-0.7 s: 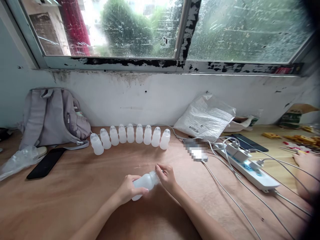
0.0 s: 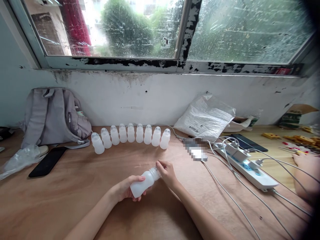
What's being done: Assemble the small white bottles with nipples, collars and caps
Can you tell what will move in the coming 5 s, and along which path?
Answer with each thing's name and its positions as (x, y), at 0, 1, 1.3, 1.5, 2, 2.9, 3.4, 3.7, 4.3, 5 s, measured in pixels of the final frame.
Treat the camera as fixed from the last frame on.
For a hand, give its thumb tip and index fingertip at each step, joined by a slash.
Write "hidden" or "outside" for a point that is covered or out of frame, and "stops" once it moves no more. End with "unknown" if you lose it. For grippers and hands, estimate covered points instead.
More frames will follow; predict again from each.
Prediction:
white plastic baby bottle: (142, 185) (136, 175) (136, 175) (135, 170) (139, 175) (135, 176) (140, 181) (140, 181) (137, 181) (90, 152)
clear bottle cap: (159, 171) (164, 157) stops
white screw collar ring: (154, 174) (143, 162) (142, 162) (139, 158) (147, 167) (145, 163) (151, 170) (151, 170) (147, 170) (150, 164)
clear silicone nipple: hidden (146, 157) (145, 157) (141, 152) (150, 163) (149, 159) (155, 167) (155, 167) (152, 166) (155, 162)
left hand: (144, 176)/(150, 186) (136, 170)/(140, 174) (136, 170)/(141, 174) (138, 170)/(139, 169) (141, 181)/(141, 168) (133, 168)/(143, 174) (139, 175)/(145, 183) (140, 175)/(146, 183) (137, 175)/(142, 181) (96, 152)/(86, 151)
right hand: (156, 162)/(162, 171) (168, 161)/(168, 157) (164, 160)/(166, 155) (163, 158)/(168, 155) (146, 168)/(146, 168) (154, 161)/(153, 161) (155, 160)/(158, 167) (155, 161)/(159, 169) (154, 163)/(153, 166) (157, 160)/(155, 160)

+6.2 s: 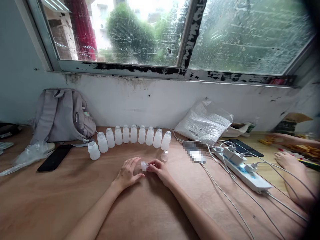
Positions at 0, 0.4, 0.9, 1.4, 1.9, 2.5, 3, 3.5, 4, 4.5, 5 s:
white plastic baby bottle: (102, 143) (102, 143) (102, 143) (102, 143) (102, 143) (102, 144) (108, 138) (135, 163) (136, 162) (144, 167) (145, 174)
clear bottle cap: (101, 135) (101, 135) (101, 135) (101, 135) (101, 135) hidden hidden hidden (136, 154) (149, 155) (160, 152)
white screw collar ring: (143, 166) (133, 164) (124, 159) (116, 156) stops
clear silicone nipple: (147, 166) (137, 164) (141, 157) (140, 157) stops
left hand: (142, 174)/(142, 160) (133, 169)/(135, 160) (126, 161)/(125, 154) (117, 158)/(116, 151) (116, 157)/(116, 151) (104, 137)/(102, 130) (111, 135)/(110, 127) (136, 158)/(137, 151) (141, 165)/(133, 149) (148, 175)/(146, 168) (148, 174)/(151, 172)
right hand: (149, 165)/(149, 165) (135, 163)/(136, 162) (142, 160)/(139, 156) (144, 159)/(142, 152) (141, 157)/(140, 153) (150, 158)/(147, 155) (150, 157)/(147, 154) (149, 158)/(146, 155) (145, 156)/(142, 156) (147, 152)/(146, 152) (160, 148)/(160, 147)

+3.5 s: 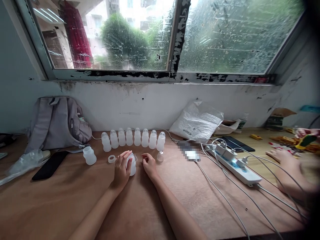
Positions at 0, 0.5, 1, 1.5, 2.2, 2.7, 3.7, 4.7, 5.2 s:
white plastic baby bottle: (130, 165) (132, 164) (140, 169) (141, 175) (132, 168) (133, 167) (141, 179) (138, 178) (136, 176)
clear bottle cap: hidden (132, 156) (144, 156) (155, 153) (164, 153) (158, 158) stops
white screw collar ring: hidden hidden hidden (143, 161) (132, 155) (132, 155) (145, 164) (143, 162) (142, 160)
clear silicone nipple: hidden hidden hidden (144, 155) (131, 149) (132, 149) (148, 158) (145, 155) (145, 155)
left hand: (131, 160)/(132, 152) (137, 166)/(128, 151) (144, 176)/(142, 169) (143, 175)/(147, 173) (136, 166)/(138, 164) (136, 167)/(139, 166) (146, 181)/(146, 179) (136, 173)/(147, 177) (135, 171)/(146, 173)
right hand: (145, 160)/(142, 157) (141, 158)/(138, 158) (141, 153)/(141, 153) (155, 149)/(156, 148) (162, 150)/(167, 149) (159, 154)/(161, 151) (142, 161)/(142, 163) (148, 163)/(140, 157) (146, 159)/(141, 158)

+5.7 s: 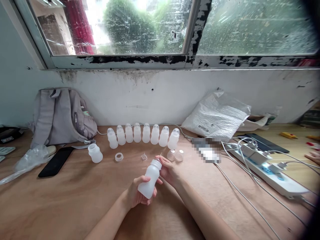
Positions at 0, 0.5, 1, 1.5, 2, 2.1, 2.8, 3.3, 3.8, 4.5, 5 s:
white plastic baby bottle: (149, 181) (149, 179) (150, 181) (144, 168) (141, 166) (141, 166) (105, 146) stops
white screw collar ring: (156, 165) (156, 163) (157, 165) (159, 162) (159, 164) (160, 165) (163, 165) (159, 167) (157, 167) (146, 172) (141, 174)
clear silicone nipple: (159, 159) (159, 158) (160, 159) (162, 159) (161, 159) (162, 159) (163, 159) (158, 161) (157, 162) (148, 168) (145, 171)
left hand: (149, 177)/(160, 180) (146, 167)/(161, 177) (147, 168)/(160, 180) (150, 170)/(145, 164) (148, 170)/(139, 155) (144, 165)/(140, 155) (107, 142)/(103, 138) (107, 142)/(103, 139) (108, 139)/(107, 132) (148, 175)/(149, 163) (147, 176)/(147, 166)
right hand: (160, 157)/(157, 158) (163, 154)/(159, 156) (162, 156)/(161, 158) (164, 154)/(162, 153) (162, 155)/(159, 154) (162, 155)/(160, 154) (163, 154)/(160, 154) (156, 160)/(155, 160) (154, 162)/(155, 161) (148, 167)/(149, 168) (146, 168)/(144, 169)

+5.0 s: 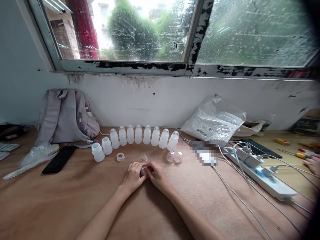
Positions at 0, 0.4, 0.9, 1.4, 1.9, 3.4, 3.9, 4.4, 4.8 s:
white plastic baby bottle: (114, 139) (114, 139) (114, 139) (114, 139) (114, 139) (144, 164) (142, 170) (147, 180) (148, 179)
clear bottle cap: (113, 132) (113, 132) (113, 132) (113, 132) (113, 132) hidden (143, 154) (152, 161) (152, 160)
white screw collar ring: (143, 171) (143, 170) (132, 160) (128, 158) stops
clear silicone nipple: (146, 170) (146, 169) (152, 159) (149, 158) (149, 158) hidden hidden hidden hidden
left hand: (147, 175)/(147, 166) (147, 174)/(147, 164) (133, 162)/(133, 157) (129, 162)/(128, 154) (128, 161)/(125, 154) (146, 163)/(142, 150) (146, 163)/(145, 160) (152, 167)/(156, 175) (152, 167)/(156, 175)
right hand: (147, 167)/(145, 168) (148, 169)/(145, 165) (154, 160)/(154, 155) (152, 159)/(150, 155) (153, 158)/(152, 155) (151, 159)/(149, 161) (150, 158)/(148, 158) (151, 155)/(147, 159) (152, 154)/(149, 159)

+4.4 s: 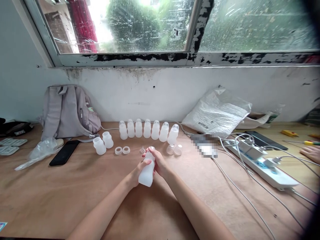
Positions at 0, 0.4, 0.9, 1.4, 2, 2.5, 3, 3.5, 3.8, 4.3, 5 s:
white plastic baby bottle: (147, 171) (148, 170) (147, 171) (150, 185) (145, 171) (145, 171) (144, 175) (142, 177) (133, 170) (139, 173) (140, 172)
clear bottle cap: (150, 153) (151, 152) (149, 153) (161, 146) (163, 146) stops
white collar with clear nipple: hidden hidden hidden (159, 169) (148, 155) (147, 155) (148, 162) (149, 160) (142, 154) (147, 158) (147, 157)
left hand: (151, 159)/(155, 166) (151, 159)/(155, 166) (156, 162)/(154, 166) (155, 171)/(162, 181) (146, 158)/(155, 162) (147, 158)/(154, 161) (151, 162)/(153, 168) (145, 159)/(153, 170) (135, 153)/(143, 166) (141, 156)/(152, 166) (144, 157)/(151, 167)
right hand: (150, 147)/(146, 151) (151, 147)/(148, 151) (149, 148)/(149, 151) (157, 144)/(157, 145) (161, 147)/(163, 142) (164, 145)/(166, 142) (144, 153)/(148, 159) (144, 154)/(147, 159) (146, 158)/(145, 153) (152, 149)/(152, 155) (151, 151)/(151, 155)

